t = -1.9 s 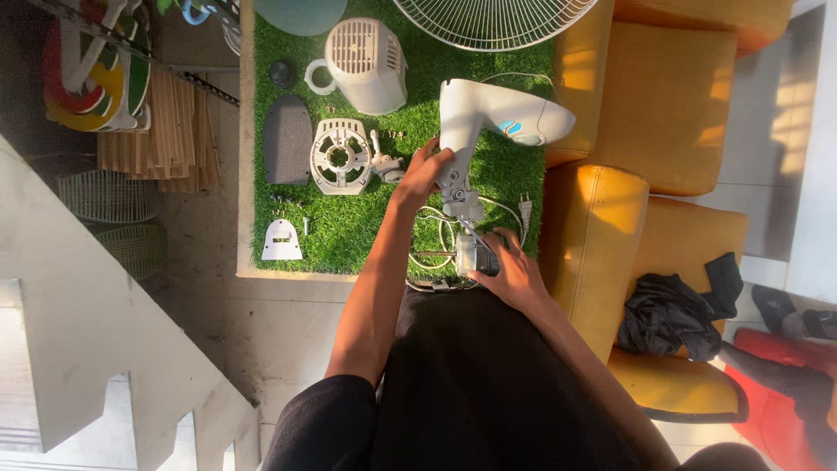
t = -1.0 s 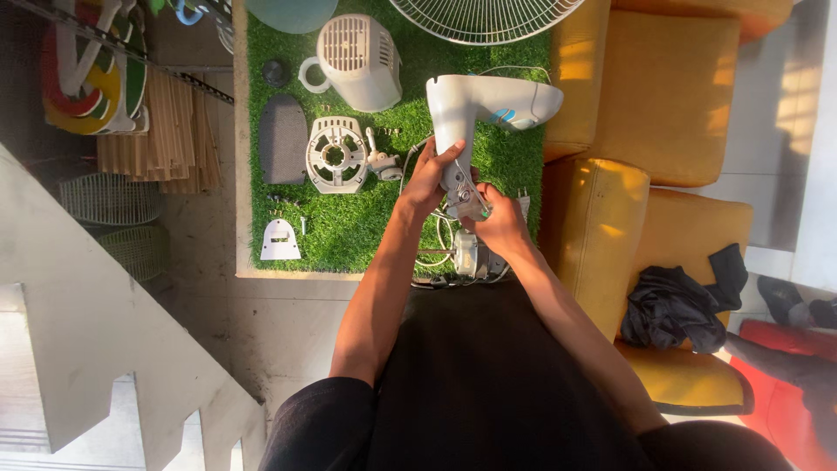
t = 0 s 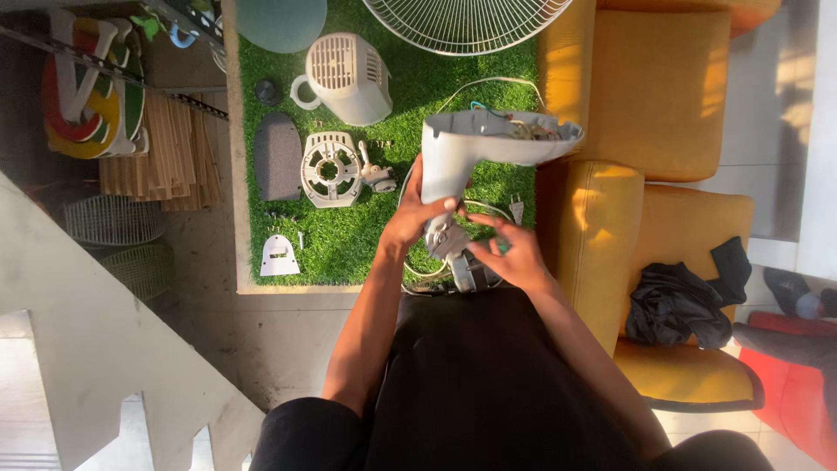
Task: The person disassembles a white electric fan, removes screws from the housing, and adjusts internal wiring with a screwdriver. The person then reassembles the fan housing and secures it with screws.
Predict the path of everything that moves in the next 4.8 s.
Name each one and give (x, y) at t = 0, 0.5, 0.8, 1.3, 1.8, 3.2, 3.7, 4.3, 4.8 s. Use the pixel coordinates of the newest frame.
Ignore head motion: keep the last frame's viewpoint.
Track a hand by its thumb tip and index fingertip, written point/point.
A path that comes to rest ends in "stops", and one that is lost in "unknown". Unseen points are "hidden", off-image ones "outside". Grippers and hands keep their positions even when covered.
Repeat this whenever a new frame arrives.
white fan base housing: (481, 147) (510, 202) (512, 207) (513, 217) (503, 231) stops
green-handled screwdriver: (494, 245) (575, 207) (578, 214) (580, 250) (522, 235) (537, 231) (532, 242) (562, 225) (537, 251)
left hand: (454, 204)/(439, 151) (473, 276)/(461, 203) (457, 264)/(458, 211) (452, 267)/(455, 218) (456, 274)/(462, 228) (449, 273)/(458, 224) stops
right hand: (472, 248)/(475, 220) (570, 190)/(558, 195) (574, 202)/(562, 193) (541, 252)/(526, 219) (508, 267)/(515, 250) (520, 258)/(517, 250) (526, 268)/(524, 252) (533, 249)/(525, 240) (518, 260)/(514, 236)

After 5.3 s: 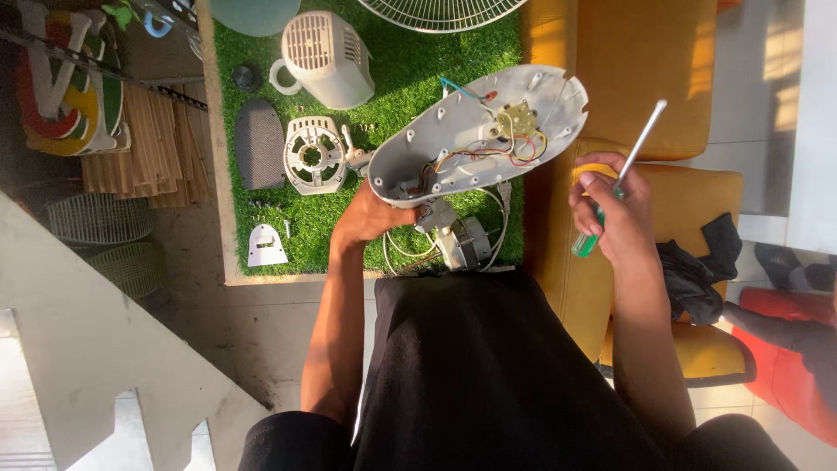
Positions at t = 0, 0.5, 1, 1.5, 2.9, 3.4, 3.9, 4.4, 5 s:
white fan base housing: (476, 137) (494, 152) (514, 174) (509, 173) (505, 152) stops
green-handled screwdriver: (616, 184) (614, 158) (614, 160) (584, 162) (549, 203) (541, 200) (537, 196) (545, 192) (540, 186)
left hand: (422, 217)/(417, 166) (434, 220)/(431, 177) (420, 270)/(430, 147) (516, 178)/(498, 122) (521, 134)/(509, 92) (520, 136)/(510, 93) (522, 136)/(511, 95) (511, 145)/(505, 97) (505, 146)/(501, 100)
right hand: (587, 179)/(583, 165) (628, 151)/(589, 135) (593, 155)/(593, 143) (554, 152)/(547, 136) (552, 227)/(545, 186) (543, 222)/(537, 181) (542, 220)/(536, 180) (570, 205)/(541, 179) (538, 218)/(540, 173)

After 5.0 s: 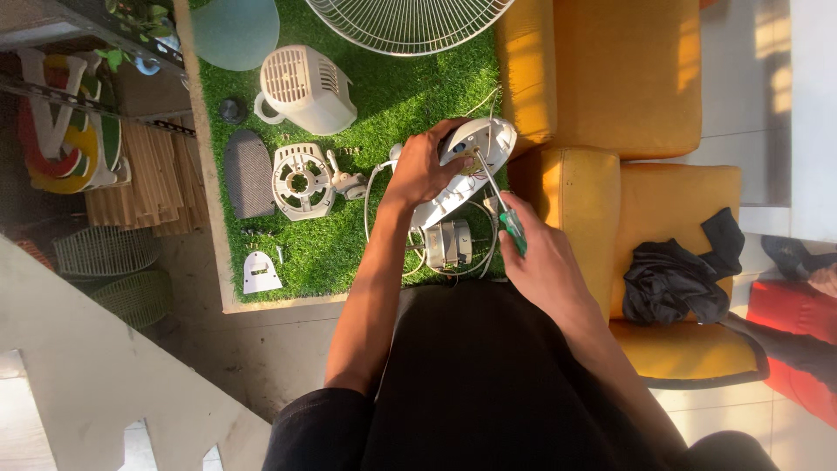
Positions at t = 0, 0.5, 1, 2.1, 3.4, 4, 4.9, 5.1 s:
left hand: (469, 168)/(463, 123) (469, 164)/(461, 122) (468, 165)/(461, 124) (457, 163)/(456, 151) (454, 162)/(465, 143) stops
right hand: (502, 238)/(502, 194) (534, 231)/(506, 219) (551, 237)/(523, 211) (511, 238)/(522, 225) (518, 231)/(526, 216) (519, 228)/(525, 217) (519, 235)/(519, 219) (523, 234)/(525, 216)

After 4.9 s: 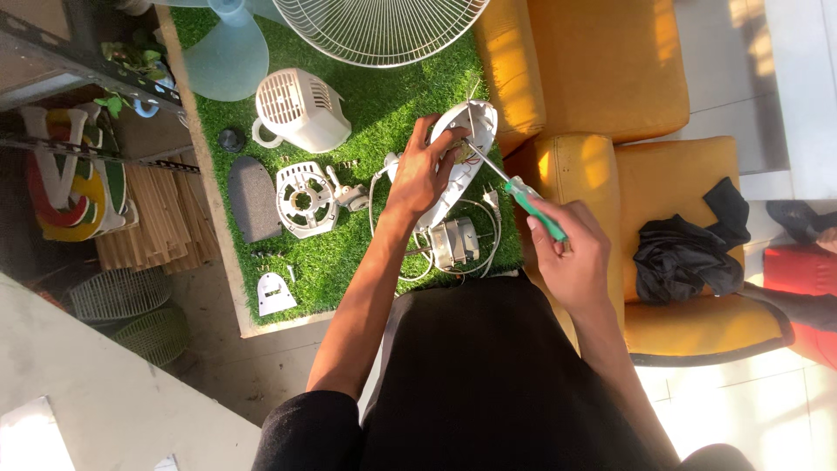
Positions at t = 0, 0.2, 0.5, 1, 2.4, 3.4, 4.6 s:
white fan base housing: (460, 162) (460, 164) (462, 163) (461, 165) (446, 182) (438, 177) (429, 167)
green-handled screwdriver: (514, 188) (513, 189) (511, 189) (511, 198) (564, 203) (500, 133) (479, 127)
left hand: (457, 153)/(466, 131) (460, 152)/(467, 133) (459, 152)/(468, 133) (449, 156)/(471, 134) (445, 160)/(464, 158) (435, 154)/(458, 158) (428, 148)/(422, 151)
right hand: (534, 216)/(532, 200) (538, 215)/(538, 198) (528, 222)/(532, 203) (517, 224)/(525, 202) (543, 162)/(549, 161) (471, 135)/(483, 130) (462, 128)/(473, 128)

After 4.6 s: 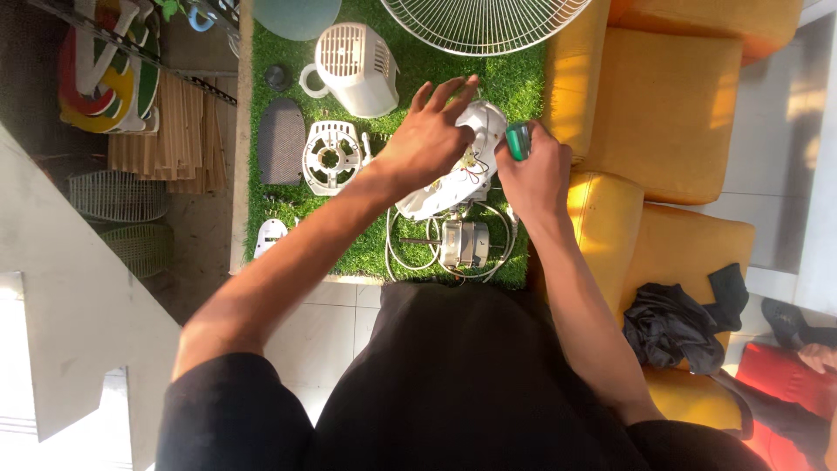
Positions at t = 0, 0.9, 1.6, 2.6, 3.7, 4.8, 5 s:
white fan base housing: (458, 167) (471, 154) (469, 155) (469, 155) (459, 161) (455, 165) (459, 167)
green-handled screwdriver: (519, 143) (520, 149) (519, 151) (521, 151) (534, 183) (524, 187) (529, 177)
left hand: (462, 148)/(454, 150) (478, 151)/(459, 141) (478, 145)/(461, 140) (479, 149)/(464, 141) (305, 244)/(298, 233) (328, 213)/(322, 186) (391, 196)/(389, 175)
right hand: (502, 139)/(512, 142) (503, 141)/(515, 151) (500, 141)/(512, 152) (503, 142)/(515, 152) (515, 155)/(522, 160) (504, 152)/(518, 158) (504, 141)/(518, 147)

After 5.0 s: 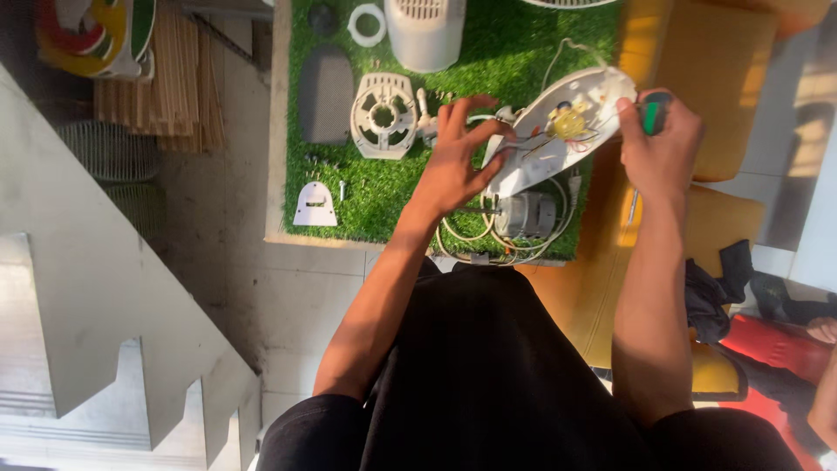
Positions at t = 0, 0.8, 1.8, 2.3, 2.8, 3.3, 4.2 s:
white fan base housing: (560, 131) (583, 104) (584, 102) (591, 108) stops
green-handled screwdriver: (645, 144) (698, 151) (643, 158) (652, 150) (653, 149) (664, 143) (652, 144)
left hand: (502, 157)/(512, 133) (570, 120)/(608, 66) (571, 116)/(598, 67) (578, 120)/(612, 72) (580, 116)/(614, 66) stops
right hand: (623, 103)/(634, 112) (732, 141)/(715, 137) (642, 178)/(657, 154) (654, 166)/(657, 147) (649, 178)/(657, 144) (677, 154)/(681, 140) (673, 153)/(674, 145)

